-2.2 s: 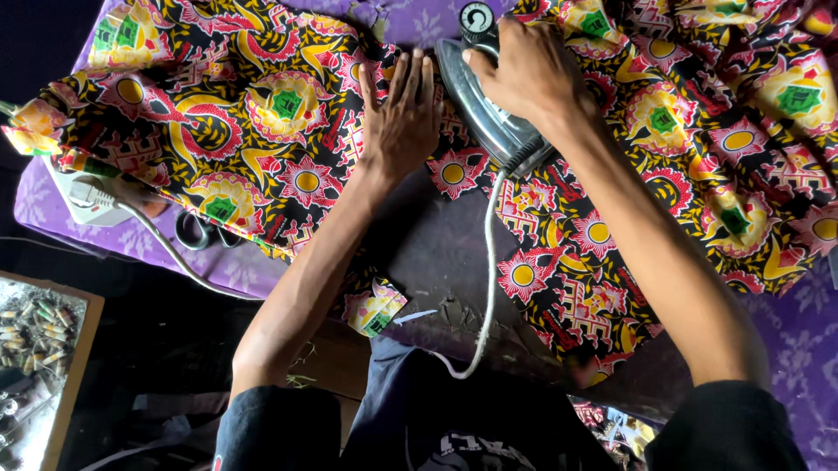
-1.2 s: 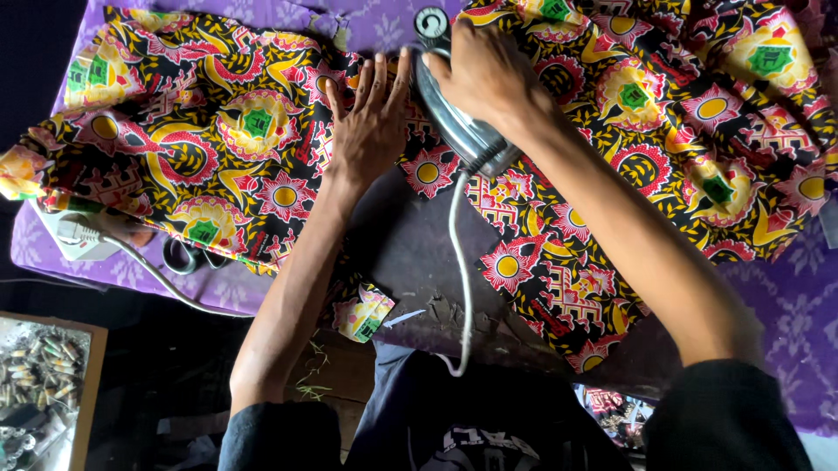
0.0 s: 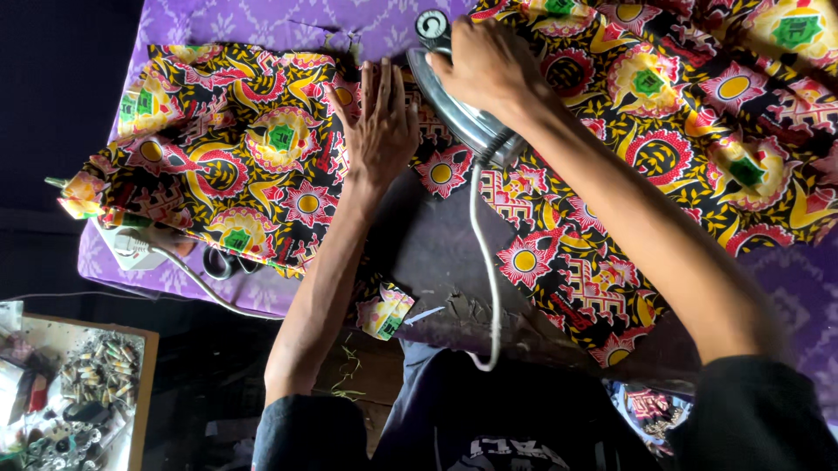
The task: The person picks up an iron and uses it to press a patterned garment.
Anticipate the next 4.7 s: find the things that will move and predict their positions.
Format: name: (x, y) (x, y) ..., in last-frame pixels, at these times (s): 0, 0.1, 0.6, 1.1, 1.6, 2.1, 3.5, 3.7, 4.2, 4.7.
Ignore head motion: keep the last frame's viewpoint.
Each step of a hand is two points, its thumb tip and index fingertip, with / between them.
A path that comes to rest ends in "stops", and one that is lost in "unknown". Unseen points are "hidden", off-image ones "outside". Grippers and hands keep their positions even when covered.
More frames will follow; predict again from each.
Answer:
silver and black electric iron: (467, 105) (456, 92) (460, 98) (525, 166) (587, 237) (639, 298) (647, 311) (665, 335) (686, 248) (627, 239)
left hand: (413, 105)/(395, 66) (411, 105)/(394, 68) (411, 104)/(394, 67) (450, 117)/(450, 74) (465, 125)/(447, 74) (470, 126)/(452, 76) (513, 189)/(528, 133) (516, 189)/(531, 134) (583, 324)/(607, 286) (573, 418)/(617, 338)
right hand: (429, 56)/(463, 50) (417, 46)/(448, 40) (422, 47)/(450, 49) (496, 118)/(527, 111) (563, 203)/(604, 193) (633, 272)/(673, 268) (635, 303)/(678, 290) (648, 321)/(693, 314) (671, 221)/(714, 225) (609, 214)/(646, 204)

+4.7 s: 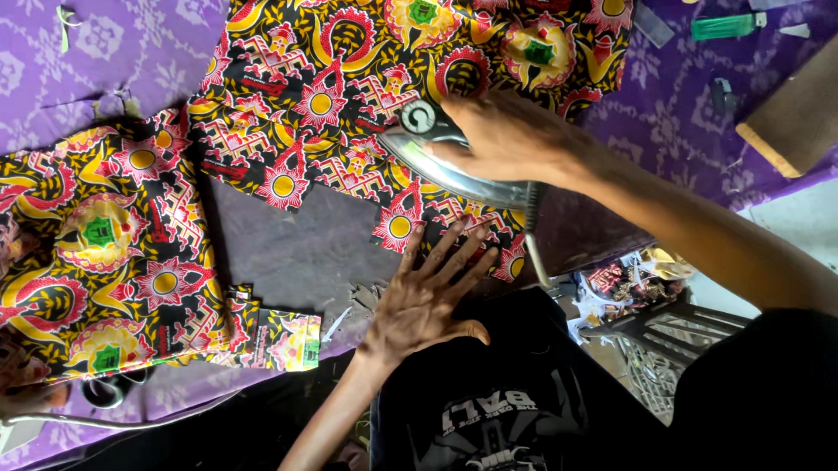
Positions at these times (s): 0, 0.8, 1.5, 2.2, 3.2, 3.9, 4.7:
silver and black electric iron: (458, 160) (522, 210) (577, 238) (603, 230) (442, 175) (433, 177) (315, 128)
left hand: (496, 340)/(497, 250) (446, 239)/(431, 192) (477, 244)/(455, 179) (467, 237)/(446, 182) (436, 235)/(386, 190) (408, 232)/(381, 195) (244, 142)/(197, 110)
right hand: (430, 145)/(457, 120) (499, 206)/(520, 166) (563, 234)/(603, 213) (592, 228)/(630, 207) (424, 162)/(450, 127) (413, 163)/(441, 134) (259, 104)/(288, 80)

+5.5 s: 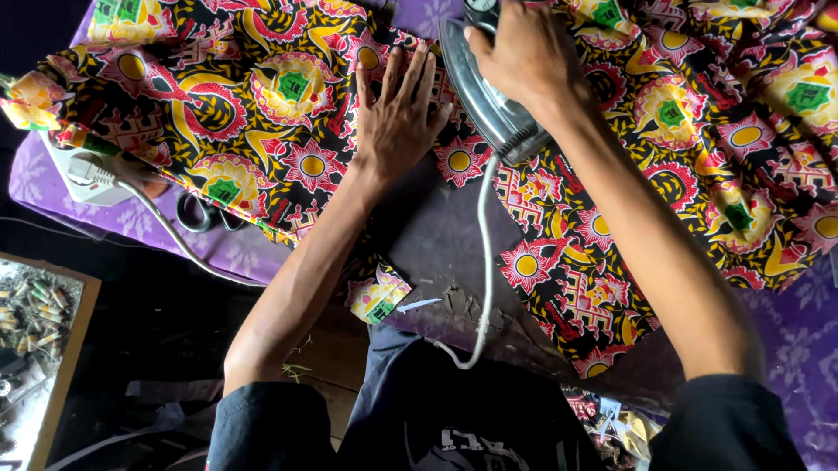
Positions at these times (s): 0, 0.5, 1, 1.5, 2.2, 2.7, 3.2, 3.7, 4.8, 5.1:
silver and black electric iron: (492, 89) (486, 78) (495, 90) (503, 102) (533, 164) (564, 210) (598, 174) (585, 216) (650, 260) (643, 285)
left hand: (449, 104)/(432, 55) (449, 104)/(433, 56) (446, 102)/(430, 55) (449, 102)/(434, 55) (473, 103)/(477, 57) (496, 120)/(479, 58) (501, 136)/(509, 84) (505, 137)/(513, 85) (553, 226)/(584, 164) (551, 227)/(583, 166)
right hand: (469, 30)/(503, 27) (462, 12)/(488, 16) unknown

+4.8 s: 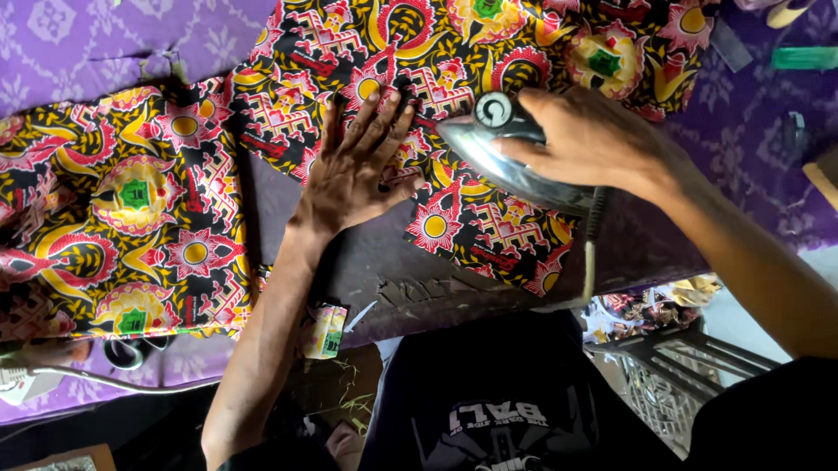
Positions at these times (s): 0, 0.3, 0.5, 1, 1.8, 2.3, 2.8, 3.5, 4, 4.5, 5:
silver and black electric iron: (520, 160) (524, 187) (544, 202) (596, 213) (582, 214) (596, 236) (531, 199) (565, 231) (624, 265) (642, 256) (499, 196)
left hand: (423, 178)/(411, 107) (421, 180)/(411, 109) (427, 186)/(436, 125) (487, 228)/(504, 162) (490, 228)/(501, 153) (488, 229)/(494, 151) (455, 216)/(447, 124) (451, 220)/(445, 123) (471, 237)/(498, 181) (465, 230)/(490, 168) (391, 131)/(373, 84)
right hand: (502, 143)/(540, 127) (510, 182)/(535, 159) (523, 189)/(558, 160) (586, 206)/(612, 182) (568, 216)/(578, 165) (592, 241)/(625, 215) (517, 198)/(539, 165) (548, 224)/(579, 198) (611, 267)/(653, 253) (629, 256)/(673, 250) (484, 186)/(518, 156)

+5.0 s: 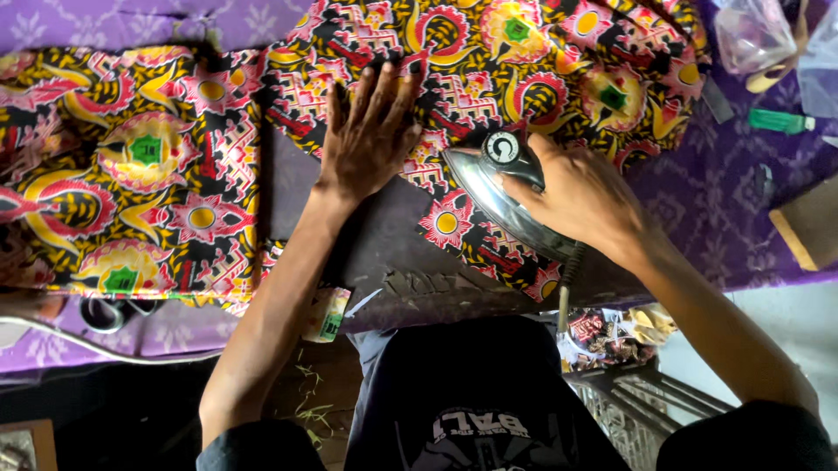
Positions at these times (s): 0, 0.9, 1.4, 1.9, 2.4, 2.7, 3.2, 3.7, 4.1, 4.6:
silver and black electric iron: (516, 196) (364, 85) (347, 64) (398, 111) (460, 157) (471, 164) (464, 135) (517, 162) (552, 207) (579, 219)
left hand: (418, 125)/(410, 77) (315, 90)/(273, 49) (309, 92)/(272, 51) (311, 89)/(281, 42) (356, 81)/(315, 42) (356, 83)/(314, 42) (366, 88)/(315, 41) (429, 124)/(425, 70) (434, 131)/(430, 72) (485, 202)/(501, 129)
right hand: (504, 185)/(537, 162) (321, 41)/(346, 13) (296, 18)/outside (361, 69)/(396, 59) (441, 125)/(471, 96) (456, 137)/(488, 117) (447, 104)/(483, 88) (505, 144)/(529, 100) (540, 195)/(570, 169) (565, 208)/(590, 193)

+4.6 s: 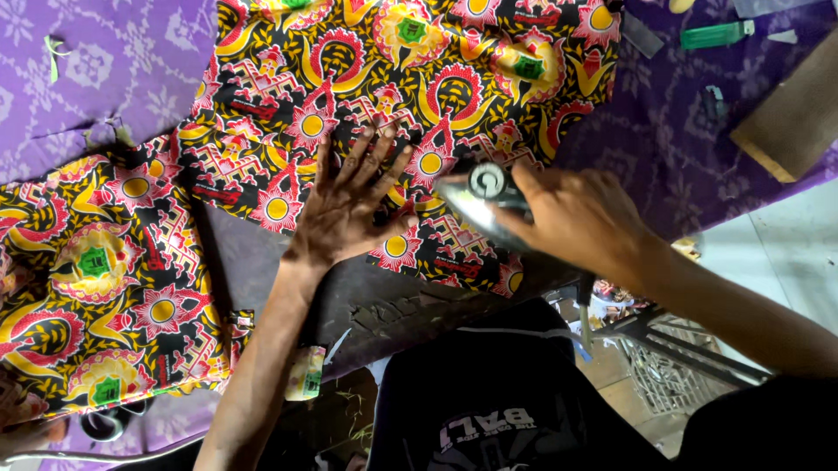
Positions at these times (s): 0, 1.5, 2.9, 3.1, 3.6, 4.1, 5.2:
silver and black electric iron: (511, 216) (472, 217) (458, 223) (492, 240) (557, 258) (562, 239) (381, 190)
left hand: (419, 221)/(412, 145) (357, 183)/(342, 131) (396, 272)/(374, 223) (397, 270)/(374, 225) (400, 270)/(383, 225) (430, 274)/(409, 222) (412, 299)/(393, 245)
right hand: (491, 211)/(516, 186) (451, 211)/(474, 168) (430, 215)/(463, 176) (470, 227)/(490, 181) (546, 251)/(583, 225) (550, 232)/(593, 211) (357, 178)/(382, 145)

